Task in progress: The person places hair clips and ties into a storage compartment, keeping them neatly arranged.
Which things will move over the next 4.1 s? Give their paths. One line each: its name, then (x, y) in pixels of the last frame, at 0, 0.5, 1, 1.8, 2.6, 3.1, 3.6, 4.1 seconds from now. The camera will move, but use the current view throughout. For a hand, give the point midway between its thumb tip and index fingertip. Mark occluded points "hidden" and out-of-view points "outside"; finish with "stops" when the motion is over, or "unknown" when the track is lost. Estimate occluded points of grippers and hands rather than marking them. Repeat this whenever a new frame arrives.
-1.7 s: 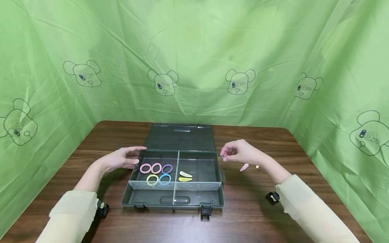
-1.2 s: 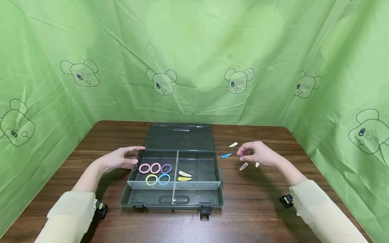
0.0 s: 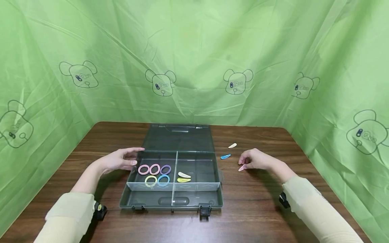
pink hair clip: (243, 167) (242, 167) (242, 168) (231, 161) (213, 151) (199, 151) (188, 156) (185, 162)
right hand: (241, 168) (243, 169) (243, 168) (230, 162) (212, 151) (197, 152) (187, 156) (184, 163)

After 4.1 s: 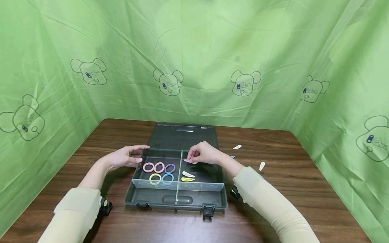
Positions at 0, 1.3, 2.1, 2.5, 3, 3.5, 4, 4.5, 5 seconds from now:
pink hair clip: (190, 161) (189, 170) stops
right hand: (189, 162) (187, 170) (205, 163) (222, 160) (244, 159) (260, 160) (263, 163) (260, 166) (261, 167)

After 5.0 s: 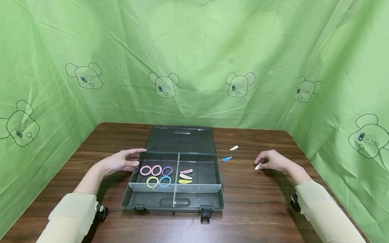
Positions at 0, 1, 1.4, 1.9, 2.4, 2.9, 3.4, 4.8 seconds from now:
cream hair clip: (258, 167) (258, 167) (257, 167) (251, 162) (242, 154) (232, 147) (216, 146) (187, 163)
right hand: (258, 167) (259, 169) (258, 168) (252, 163) (243, 155) (233, 149) (216, 147) (187, 163)

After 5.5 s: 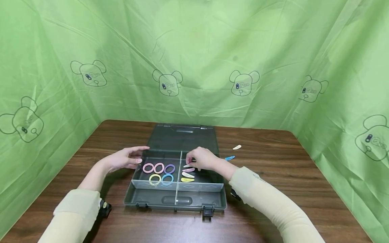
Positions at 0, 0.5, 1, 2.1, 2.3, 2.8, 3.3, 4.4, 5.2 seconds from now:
right hand: (188, 166) (188, 166) (188, 164) (210, 152) (217, 149) (228, 149) (229, 155) (228, 160) (229, 160)

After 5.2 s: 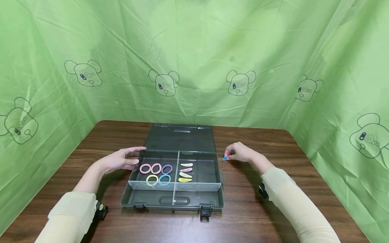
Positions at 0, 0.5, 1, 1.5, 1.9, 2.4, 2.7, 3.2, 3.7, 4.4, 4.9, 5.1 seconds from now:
blue hair clip: (226, 159) (225, 158) (223, 155) (215, 159) (208, 165) (202, 171) (202, 176) stops
right hand: (227, 159) (226, 159) (223, 157) (216, 160) (208, 166) (201, 172) (201, 176) (201, 178) (201, 178) (206, 167) (221, 155) (225, 153)

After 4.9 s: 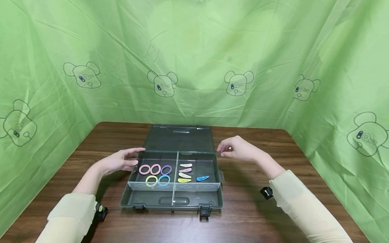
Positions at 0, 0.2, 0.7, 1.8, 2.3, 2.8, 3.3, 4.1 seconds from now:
right hand: (220, 155) (224, 153) (230, 148) (232, 148) (230, 150) (232, 152) (231, 152) (224, 148)

